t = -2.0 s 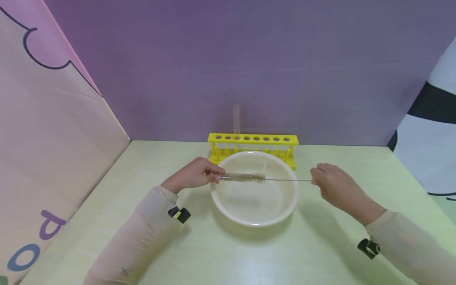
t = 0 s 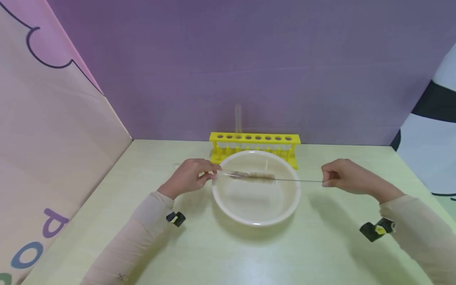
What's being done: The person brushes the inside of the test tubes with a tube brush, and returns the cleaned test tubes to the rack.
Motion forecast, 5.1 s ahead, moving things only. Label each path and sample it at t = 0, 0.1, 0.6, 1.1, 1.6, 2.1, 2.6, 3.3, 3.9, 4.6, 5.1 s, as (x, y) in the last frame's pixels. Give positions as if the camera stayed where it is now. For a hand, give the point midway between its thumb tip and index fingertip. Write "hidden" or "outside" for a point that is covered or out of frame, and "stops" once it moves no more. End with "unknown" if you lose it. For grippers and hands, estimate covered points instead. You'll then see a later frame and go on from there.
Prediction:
wire-handled tube brush: (284, 180) (285, 180) (289, 178) (293, 177) (300, 177) (302, 175) (299, 176) (297, 177) (291, 182) (287, 185) (283, 187)
right hand: (326, 185) (327, 186) (331, 184) (338, 181) (345, 183) (347, 181) (345, 181) (339, 181) (333, 185) (329, 189) (324, 191)

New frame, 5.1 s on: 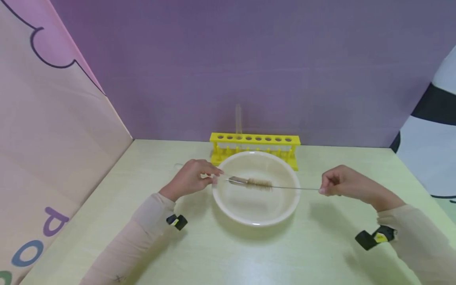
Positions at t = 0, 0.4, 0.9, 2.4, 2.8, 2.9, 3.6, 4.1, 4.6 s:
clear glass test tube: (212, 175) (213, 176) (214, 176) (217, 178) (218, 178) (219, 179) (220, 180) (223, 180) (225, 181)
wire-handled tube brush: (283, 188) (278, 189) (274, 187) (265, 184) (264, 183) (264, 184) (260, 184) (256, 186) (253, 185)
left hand: (220, 177) (221, 178) (223, 179) (227, 182) (228, 182) (229, 183) (231, 184) (233, 185) (237, 186)
right hand: (324, 192) (319, 194) (314, 193) (304, 187) (306, 186) (308, 185) (303, 185) (298, 187) (293, 188)

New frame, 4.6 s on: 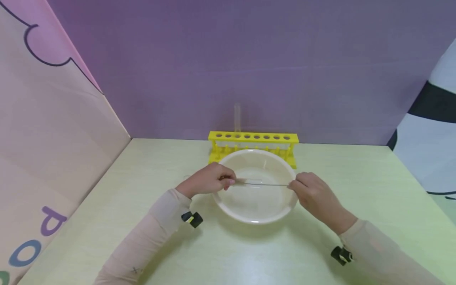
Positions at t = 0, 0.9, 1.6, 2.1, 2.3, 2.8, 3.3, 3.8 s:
clear glass test tube: (224, 179) (228, 180) (232, 182) (233, 182) (233, 182) (234, 181) (232, 178) (232, 178)
wire-handled tube brush: (252, 184) (247, 184) (246, 184) (245, 185) (245, 184) (245, 183) stops
left hand: (235, 184) (239, 186) (244, 187) (246, 187) (247, 187) (248, 186) (248, 181) (247, 182)
right hand: (292, 186) (287, 189) (282, 191) (281, 193) (281, 193) (282, 190) (280, 185) (283, 181)

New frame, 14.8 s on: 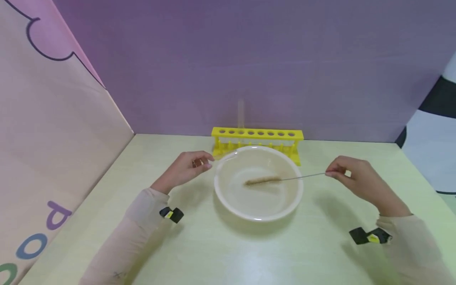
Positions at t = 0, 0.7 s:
clear glass test tube: (206, 162) (207, 140)
left hand: (214, 163) (214, 141)

